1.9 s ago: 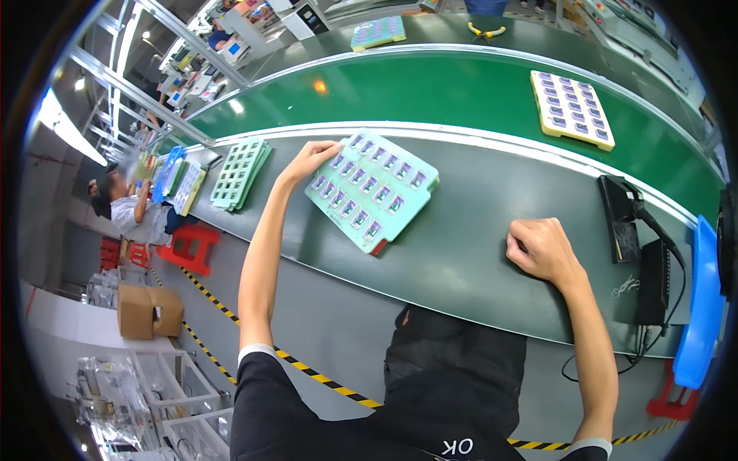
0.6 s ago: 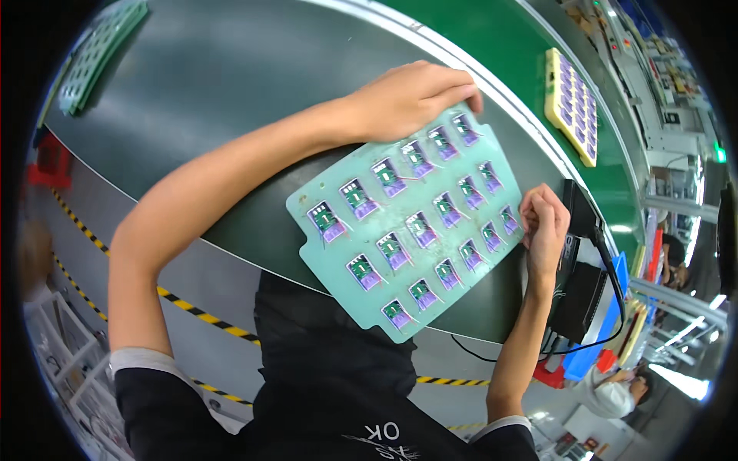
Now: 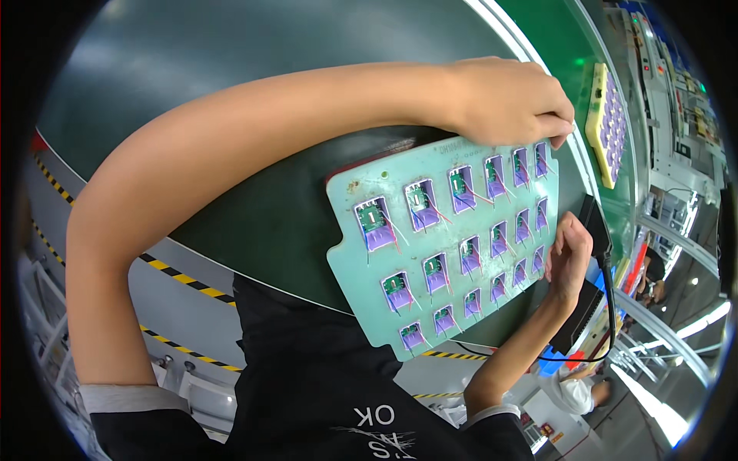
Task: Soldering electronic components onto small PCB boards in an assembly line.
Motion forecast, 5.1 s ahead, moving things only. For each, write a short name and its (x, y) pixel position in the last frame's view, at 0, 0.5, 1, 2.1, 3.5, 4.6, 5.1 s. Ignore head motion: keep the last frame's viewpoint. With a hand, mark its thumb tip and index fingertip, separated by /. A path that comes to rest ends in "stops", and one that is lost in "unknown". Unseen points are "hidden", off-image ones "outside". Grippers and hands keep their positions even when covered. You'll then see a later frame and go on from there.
mint green PCB fixture tray: (455, 242) (436, 239) (430, 235) (428, 221) (416, 219) (433, 224) (432, 210)
black soldering iron: (605, 271) (605, 271) (605, 271) (605, 271) (605, 271) (605, 271) (607, 231)
left hand: (557, 130)/(547, 142) (557, 132)/(537, 133) (556, 132)/(535, 138) (537, 121)/(517, 129) (522, 124)/(513, 121) (543, 127)/(526, 118) (539, 116)/(522, 106)
right hand: (569, 223)/(559, 247) (554, 224)/(553, 247) (544, 225)/(548, 249) (536, 215)/(541, 245) (530, 203)/(534, 228) (595, 274)/(579, 274) (621, 251)/(617, 237)

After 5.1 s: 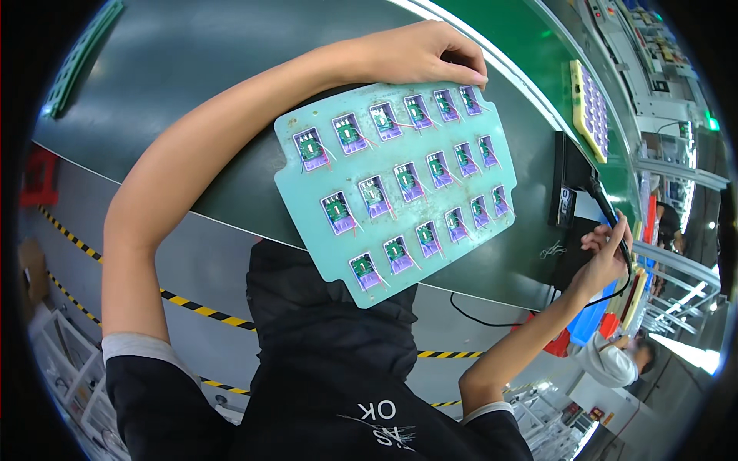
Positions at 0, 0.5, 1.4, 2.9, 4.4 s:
mint green PCB fixture tray: (406, 188) (401, 186) (388, 179) (390, 173) hidden
black soldering iron: (607, 210) (635, 268) (499, 209) (488, 187) (512, 159)
left hand: (483, 84)/(474, 85) (479, 84)/(471, 84) (462, 48)/(449, 52) (459, 45)/(450, 47) unknown
right hand: (623, 222)/(617, 212) (653, 296)/(642, 290) (576, 283)/(568, 265) (564, 265)/(558, 250) (592, 227)/(581, 219)

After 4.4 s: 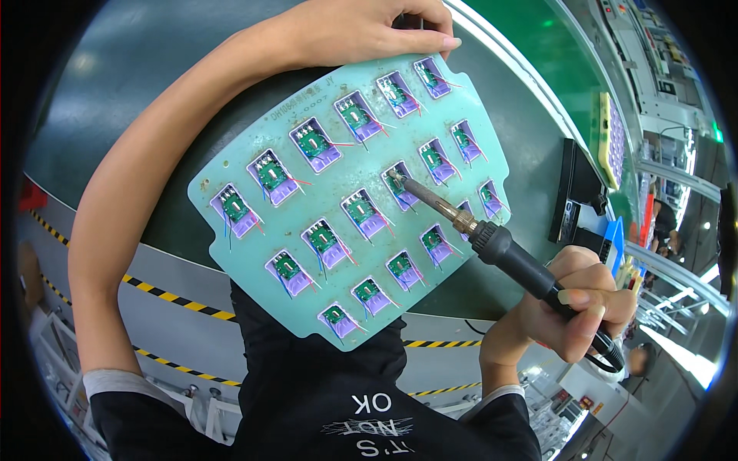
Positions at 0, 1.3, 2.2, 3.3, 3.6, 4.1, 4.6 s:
mint green PCB fixture tray: hidden (365, 199) (386, 196) (388, 175) (395, 178) (383, 187) (384, 187)
black soldering iron: (510, 258) (506, 253) (553, 249) (534, 221) (587, 235) (573, 228) (557, 224)
right hand: (591, 325)/(580, 300) (582, 300)/(583, 299) (619, 290)/(604, 289) (611, 274)/(595, 256) (646, 288)/(630, 277) (631, 271)/(622, 267) (615, 270)/(611, 264)

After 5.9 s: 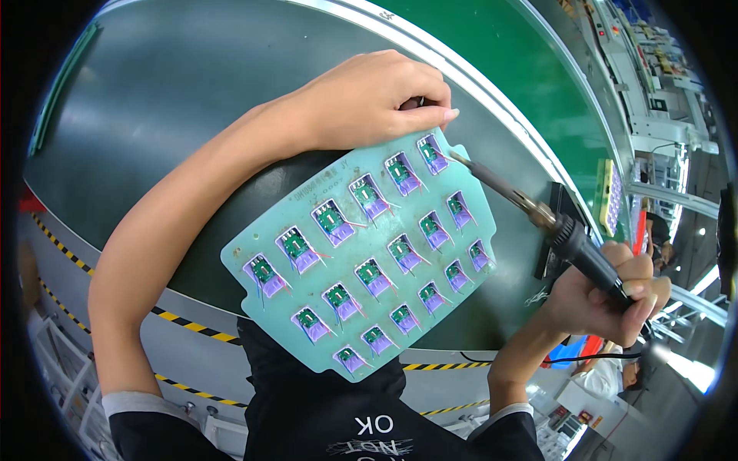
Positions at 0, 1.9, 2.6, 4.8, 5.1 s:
mint green PCB fixture tray: (371, 256) (372, 252) (376, 229) hidden (378, 220)
black soldering iron: (578, 249) (596, 254) (577, 277) (542, 253) (558, 261)
left hand: (445, 117)/(427, 120) (442, 108)/(425, 117) (426, 107)/(409, 116) unknown
right hand: (646, 299)/(626, 292) (652, 311)/(639, 303) (629, 306)/(617, 303) (597, 284)/(592, 273) (612, 280)/(603, 284)

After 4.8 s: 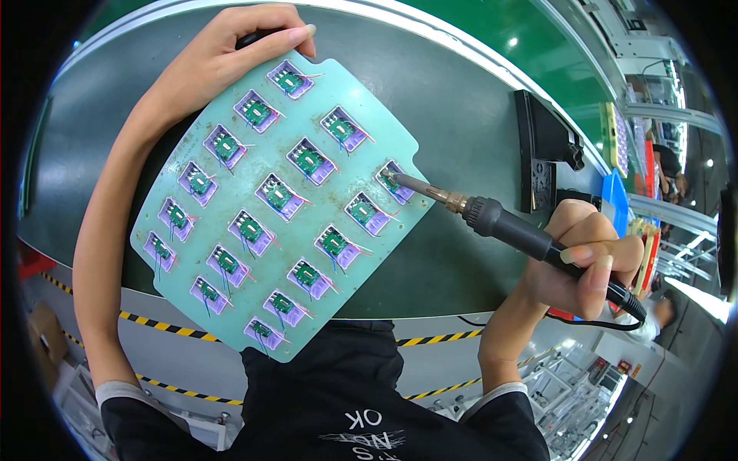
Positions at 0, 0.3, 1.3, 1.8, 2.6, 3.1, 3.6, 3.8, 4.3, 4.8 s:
mint green PCB fixture tray: hidden (284, 215) (291, 219) (297, 221) (284, 217) (296, 219) (306, 214) (293, 232) stops
black soldering iron: (507, 227) (536, 233) (507, 265) (502, 261) (573, 239) (512, 281) (503, 274) (493, 295) (514, 289) (496, 294)
right hand: (594, 276)/(589, 254) (619, 265)/(605, 266) (593, 311)/(583, 288) (581, 300)/(578, 286) (651, 279)/(636, 273) (601, 322)/(591, 303) (585, 312)/(580, 292) (580, 333)/(576, 311) (597, 327)/(589, 308) (576, 335)/(575, 311)

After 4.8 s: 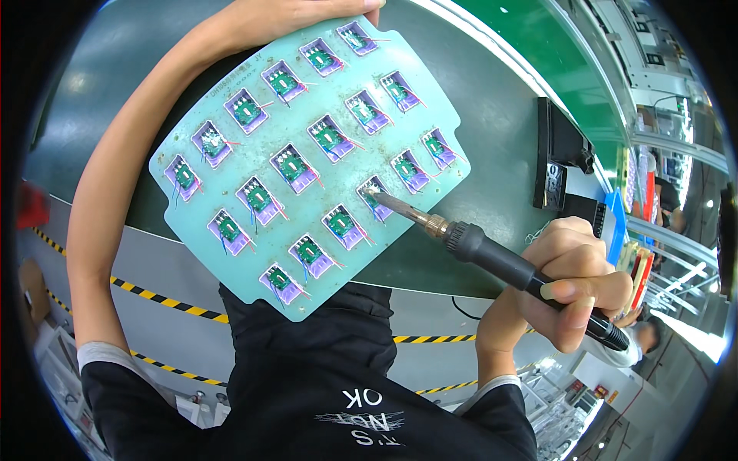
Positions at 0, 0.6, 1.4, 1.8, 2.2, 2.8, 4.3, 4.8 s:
mint green PCB fixture tray: (309, 166) (300, 168) (286, 164) (287, 167) (295, 164) (302, 167) (287, 180) (295, 184)
black soldering iron: (490, 255) (476, 261) (562, 256) (561, 258) (536, 247) (564, 223) (556, 255) (603, 233)
left hand: (378, 3)/(368, 20) (368, 3)/(356, 21) (352, 4)/(342, 22) (354, 3)/(342, 21) outside/(358, 16) outside/(352, 12) (342, 4)/(342, 16) (339, 5)/(338, 13)
right hand: (566, 310)/(566, 288) (552, 319)/(555, 298) (633, 326)/(621, 309) (630, 332)/(619, 309) (605, 327)/(603, 305) (635, 293)/(617, 284) (625, 320)/(609, 308) (658, 288)/(635, 283)

